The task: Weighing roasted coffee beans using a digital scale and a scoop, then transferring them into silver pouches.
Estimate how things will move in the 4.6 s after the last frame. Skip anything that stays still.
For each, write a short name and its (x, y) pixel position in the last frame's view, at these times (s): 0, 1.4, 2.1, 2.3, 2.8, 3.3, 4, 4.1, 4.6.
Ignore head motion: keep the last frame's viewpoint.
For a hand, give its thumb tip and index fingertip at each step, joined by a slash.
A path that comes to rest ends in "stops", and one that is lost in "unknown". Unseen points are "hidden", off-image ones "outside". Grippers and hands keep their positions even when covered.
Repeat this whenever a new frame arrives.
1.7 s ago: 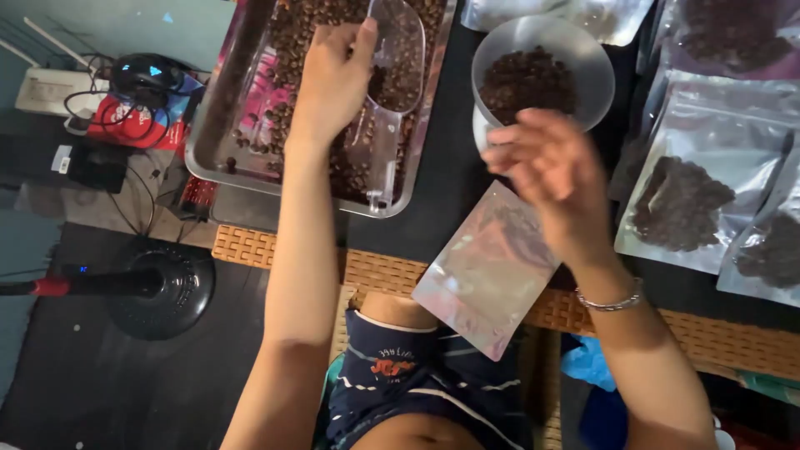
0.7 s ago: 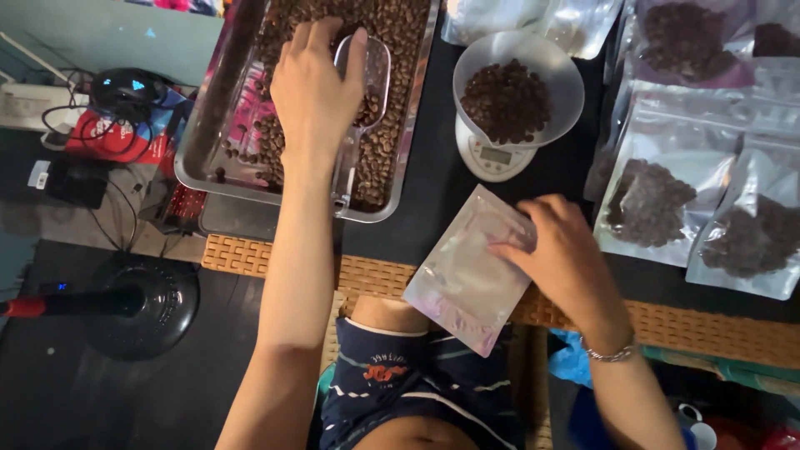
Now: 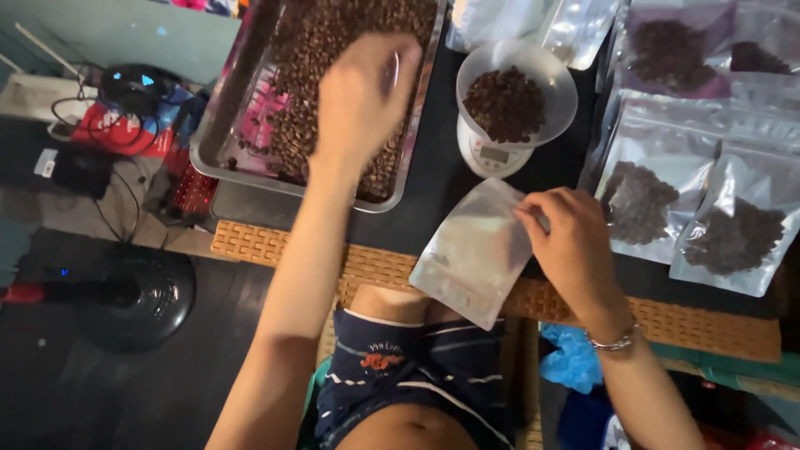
translucent plastic weighing bowl: (516, 94) (513, 96) (532, 87) (542, 83) (550, 78) (551, 81) stops
silver zip pouch: (475, 252) (500, 226) (497, 215) stops
left hand: (410, 52)/(412, 45) (508, 186)/(517, 189) (501, 186)/(513, 186) (504, 181)/(516, 177) stops
right hand: (516, 214)/(525, 208) (552, 86)/(590, 65) (589, 103)/(576, 88) (602, 90)/(595, 70) (615, 92)/(608, 66) (618, 94)/(608, 70) (622, 96)/(614, 69) stops

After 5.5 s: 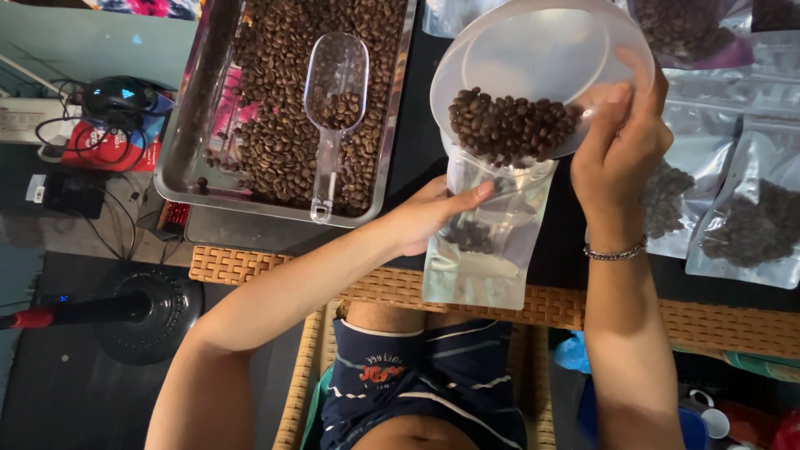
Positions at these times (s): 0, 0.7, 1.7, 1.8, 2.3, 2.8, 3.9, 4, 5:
translucent plastic weighing bowl: (541, 77) (543, 77) (553, 80) (551, 82) (547, 87) (545, 105) (510, 82) (511, 86) (501, 84)
silver zip pouch: (485, 231) (485, 231) (484, 232) (484, 232) (483, 230) (485, 229) (495, 269) (496, 272) (439, 246)
left hand: (486, 187)/(504, 172) (485, 187)/(502, 175) (485, 187)/(499, 171) (485, 187)/(501, 172) (486, 189)/(502, 174) (488, 193)/(505, 171) (514, 243)/(526, 252) (513, 248)/(532, 250) (428, 201)/(455, 202)
right hand: (625, 90)/(630, 55) (626, 91)/(635, 52) (638, 98)/(643, 51) (637, 99)/(640, 55) (632, 101)/(651, 54) (639, 122)/(663, 82) (567, 83)/(550, 89) (557, 89)/(545, 102) (411, 36)/(420, 52)

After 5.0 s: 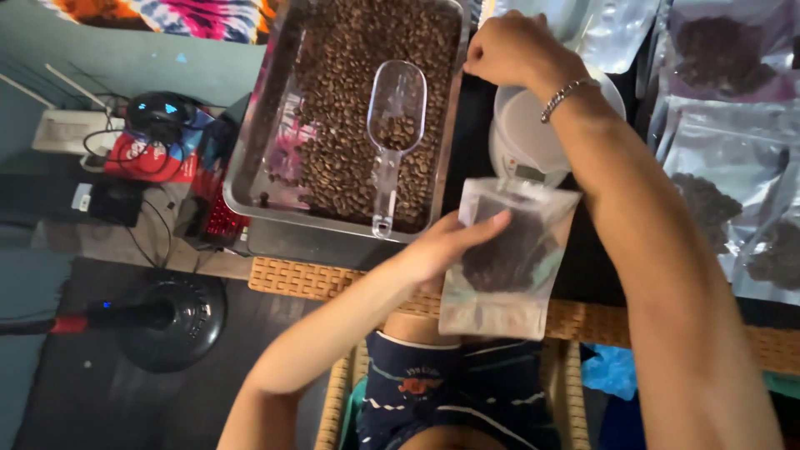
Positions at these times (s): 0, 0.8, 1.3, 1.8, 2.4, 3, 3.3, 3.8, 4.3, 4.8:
silver zip pouch: (506, 259) (481, 295) (485, 320) (486, 327) (539, 282) (581, 175) (585, 195) (578, 194) (576, 183) (576, 176)
left hand: (503, 216)/(518, 217) (487, 273)/(497, 271) (497, 304)/(507, 286) (487, 298)/(492, 291) (551, 247)/(555, 233) (601, 129)/(595, 103) (583, 132)/(572, 143) (583, 140)/(566, 149) (604, 141)/(588, 138) (597, 134)/(582, 130)
right hand: (468, 62)/(475, 76) (473, 82)/(464, 86) (515, 297)/(497, 280) (462, 219)/(460, 212) (591, 210)/(571, 211) (619, 121)/(632, 135) (615, 139)/(630, 160) (599, 143)/(614, 160) (621, 133)/(628, 155) (651, 124)/(644, 154)

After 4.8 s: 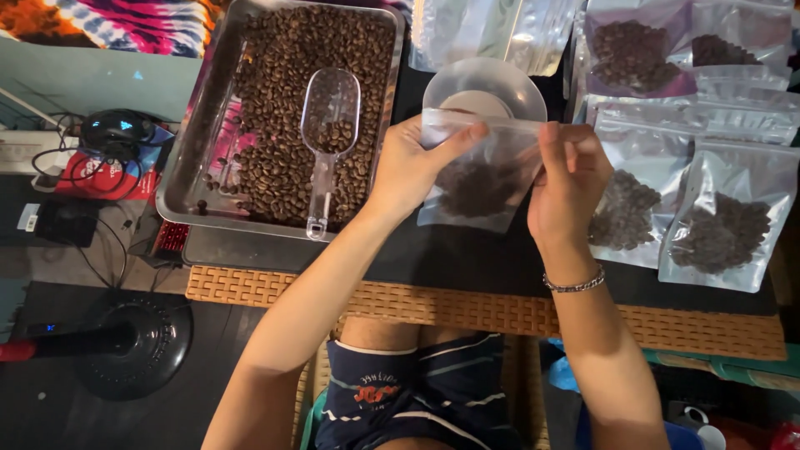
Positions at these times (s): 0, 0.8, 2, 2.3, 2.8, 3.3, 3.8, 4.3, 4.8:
silver zip pouch: (481, 170) (484, 172) (533, 145) (509, 111) (530, 118) (731, 52) (716, 54) hidden hidden
left hand: (487, 127)/(480, 126) (495, 145)/(487, 134) (508, 175)/(478, 189) (479, 136)/(427, 167) (455, 114)/(463, 109) (430, 101)/(477, 106) (441, 110)/(478, 120) (484, 164)/(490, 182) (227, 74)/(214, 52)
right hand: (545, 118)/(545, 147) (507, 141)/(523, 138) (609, 115)/(607, 109) (530, 143)/(546, 152) (599, 111)/(592, 120) outside (696, 71)/(730, 30) unknown

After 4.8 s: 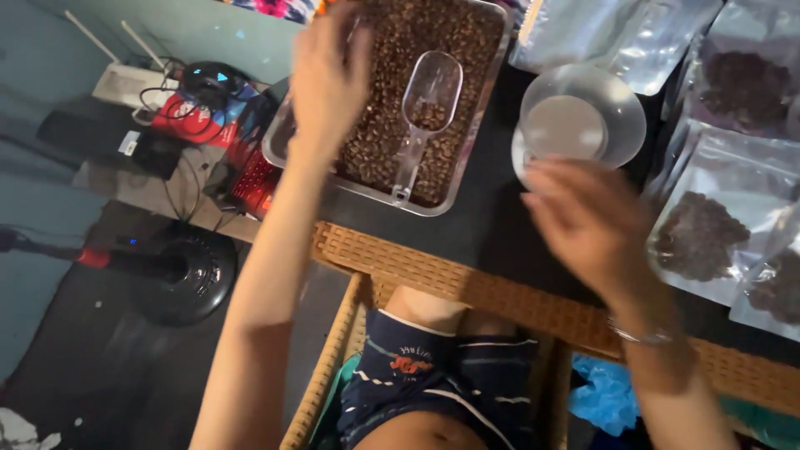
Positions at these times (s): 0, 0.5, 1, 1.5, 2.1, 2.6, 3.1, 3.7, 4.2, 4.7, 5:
clear plastic scoop: (426, 110) (425, 114) (443, 134) (416, 171) (396, 119) (422, 58) (428, 50) (429, 78) (476, 105) (588, 86) (657, 86)
steel tray of coffee beans: (391, 94) (399, 99) (405, 100) (409, 103) (404, 99) (408, 102) (407, 103) (407, 102) (404, 101) (397, 97) (397, 97)
left hand: (364, 40)/(357, 19) (310, 81)/(308, 76) (317, 93)/(315, 89) (318, 72)/(323, 89) (327, 79)/(323, 89) (331, 81)/(322, 85) (325, 84)/(318, 79) (317, 85)/(318, 85) (348, 58)/(345, 36) (470, 22)/(526, 30) (554, 42)/(570, 52)
right hand: (533, 193)/(536, 173) (427, 183)/(392, 173) (451, 173)/(453, 158) (463, 184)/(472, 168) (374, 160)/(379, 157) (406, 104)/(401, 93) (414, 79)/(433, 76) (427, 140)/(419, 129) (512, 178)/(496, 156) (692, 138)/(660, 121) (783, 93)/(740, 115)

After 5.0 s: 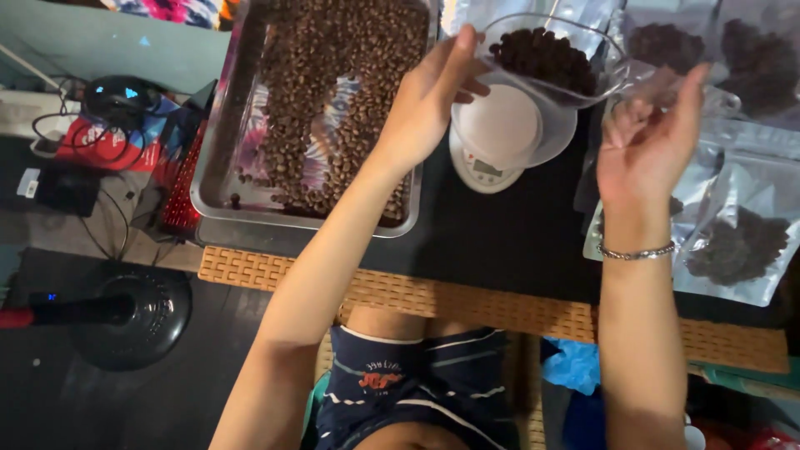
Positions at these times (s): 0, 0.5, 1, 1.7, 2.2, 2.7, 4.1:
clear plastic scoop: (581, 67) (625, 84) (634, 86) (630, 88) (625, 90) (622, 92) (612, 99)
left hand: (462, 40)/(487, 42) (470, 117)/(463, 76) (467, 107)/(445, 55) (476, 102)/(441, 48) stops
right hand: (700, 72)/(661, 97) (735, 94)/(710, 101) (748, 99)/(699, 123) (741, 100)/(694, 124) (736, 97)/(694, 117) (735, 97)/(694, 118) (728, 97)/(689, 118)

